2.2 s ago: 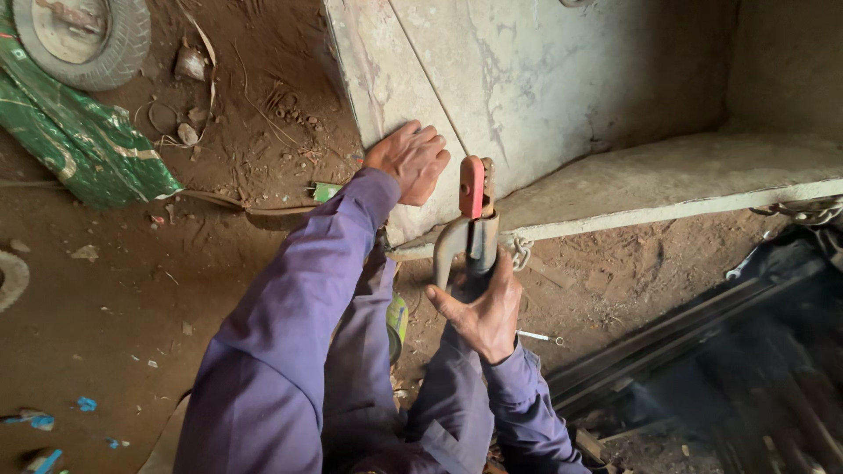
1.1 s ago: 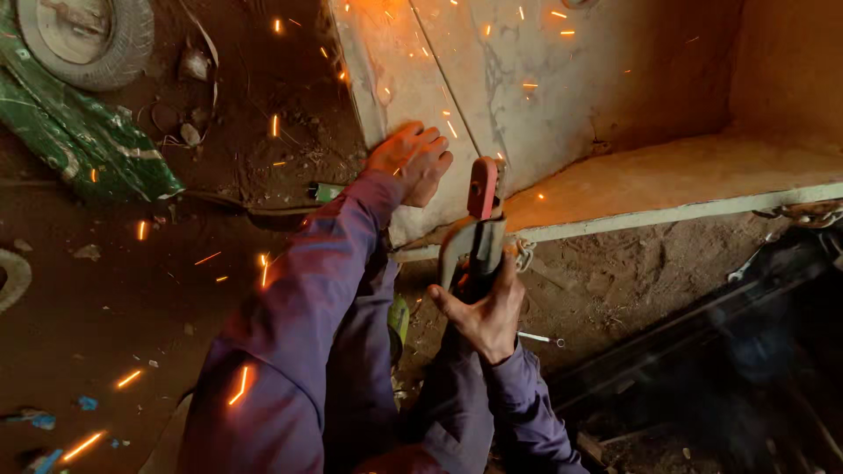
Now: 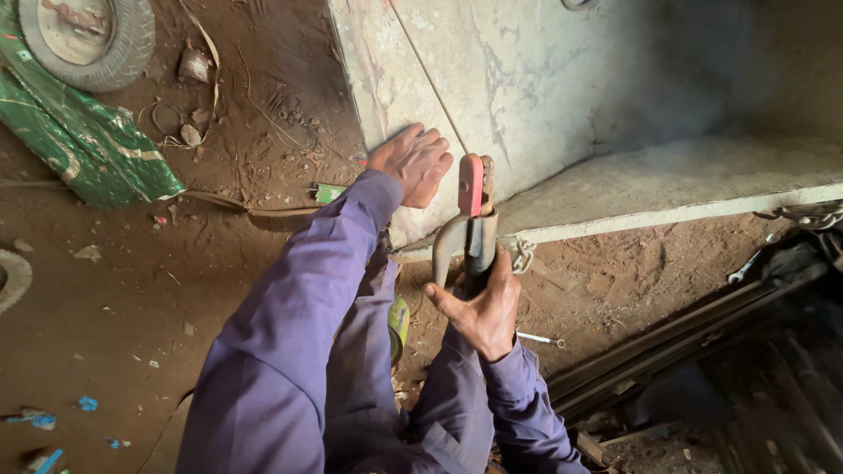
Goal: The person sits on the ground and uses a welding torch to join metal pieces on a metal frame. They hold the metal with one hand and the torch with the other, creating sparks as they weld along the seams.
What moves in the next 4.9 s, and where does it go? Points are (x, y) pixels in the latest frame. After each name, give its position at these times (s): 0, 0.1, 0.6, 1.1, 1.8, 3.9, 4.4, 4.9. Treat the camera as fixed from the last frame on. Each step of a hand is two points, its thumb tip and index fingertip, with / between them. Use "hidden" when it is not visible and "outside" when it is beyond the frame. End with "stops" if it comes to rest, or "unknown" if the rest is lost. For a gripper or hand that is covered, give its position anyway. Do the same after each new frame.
left hand: (434, 177)/(436, 168) (432, 177)/(435, 169) (435, 176)/(438, 167) (434, 178)/(436, 167) (430, 173)/(432, 165) (379, 241)/(373, 234) (387, 229)/(384, 231) (385, 234)/(380, 230)
right hand: (427, 287)/(475, 256) (428, 286)/(480, 245) (430, 285)/(478, 251) (433, 284)/(483, 250) (429, 284)/(479, 247) (580, 315)/(623, 270) unknown

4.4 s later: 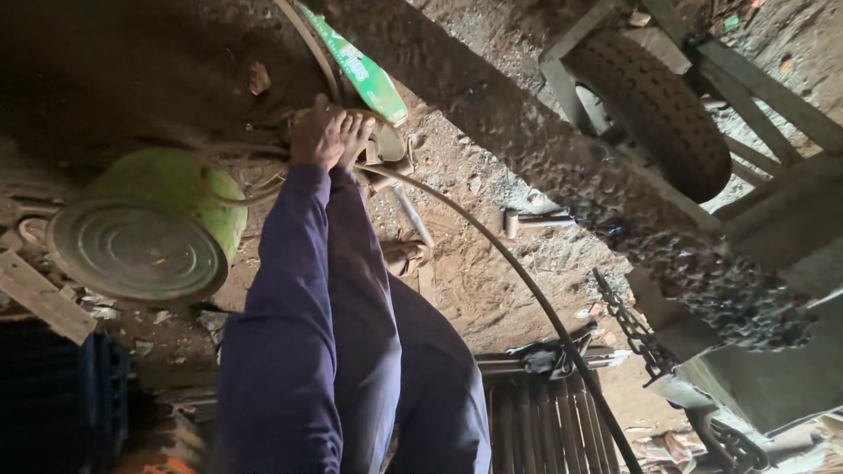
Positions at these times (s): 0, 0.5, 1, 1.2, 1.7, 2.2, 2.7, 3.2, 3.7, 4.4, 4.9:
red-tipped welding electrode holder with rod: hidden hidden outside outside outside outside outside outside (830, 437) (838, 461) outside
left hand: (346, 123)/(340, 121) (353, 135)/(347, 119) (450, 306)/(460, 294) outside (782, 279)/(777, 268) (776, 254)/(752, 238) (779, 254)/(762, 235) (773, 252)/(758, 234) (796, 281)/(793, 269) (777, 256)/(761, 239) (770, 252)/(752, 230)

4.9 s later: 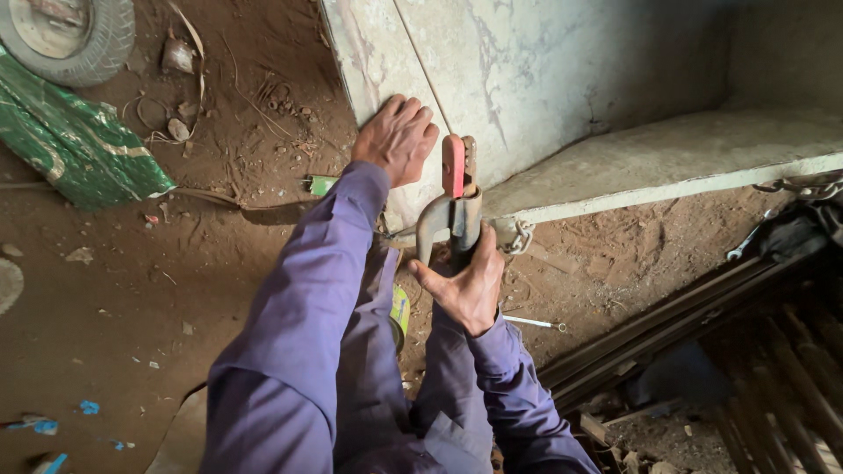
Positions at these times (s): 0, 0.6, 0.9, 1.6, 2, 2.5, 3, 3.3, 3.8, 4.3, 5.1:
right hand: (411, 263)/(473, 220) (406, 261)/(454, 226) (404, 261)/(451, 226) (414, 265)/(469, 224) (409, 263)/(463, 224) (405, 258)/(458, 220) (442, 250)/(455, 223) (476, 243)/(456, 213) (424, 263)/(472, 229) (413, 267)/(460, 225) (405, 261)/(455, 220)

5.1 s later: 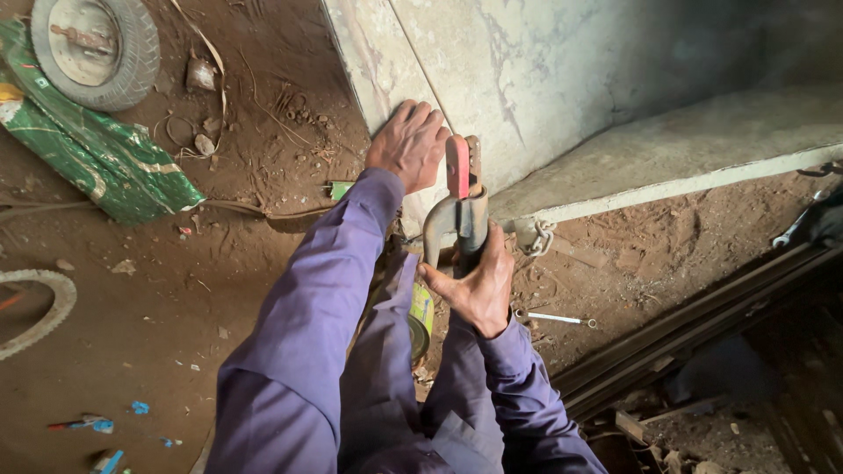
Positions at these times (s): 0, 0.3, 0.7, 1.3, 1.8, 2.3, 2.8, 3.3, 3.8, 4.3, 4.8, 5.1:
left hand: (433, 145)/(432, 139) (438, 144)/(437, 125) (436, 145)/(439, 129) (434, 147)/(433, 139) (434, 148)/(435, 137) (439, 144)/(432, 140) (436, 150)/(438, 122) (435, 147)/(432, 139) (434, 149)/(434, 141) (433, 143)/(430, 141) (441, 147)/(439, 115) (441, 147)/(438, 116)

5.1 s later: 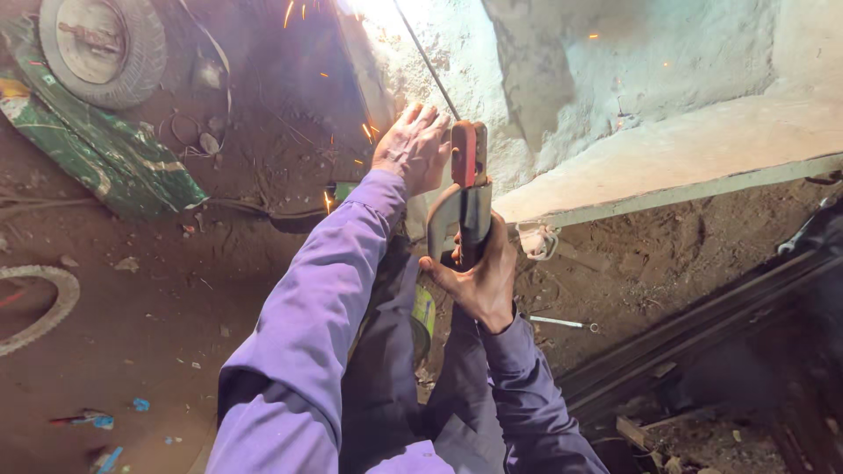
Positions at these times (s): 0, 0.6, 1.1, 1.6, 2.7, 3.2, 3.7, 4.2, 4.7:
left hand: (445, 150)/(443, 119) (444, 152)/(444, 124) (440, 151)/(440, 141) stops
right hand: (419, 260)/(472, 218) (423, 260)/(468, 227) (430, 267)/(477, 234) (426, 263)/(472, 231) (420, 253)/(467, 220) (430, 265)/(479, 227) (430, 265)/(475, 237) stops

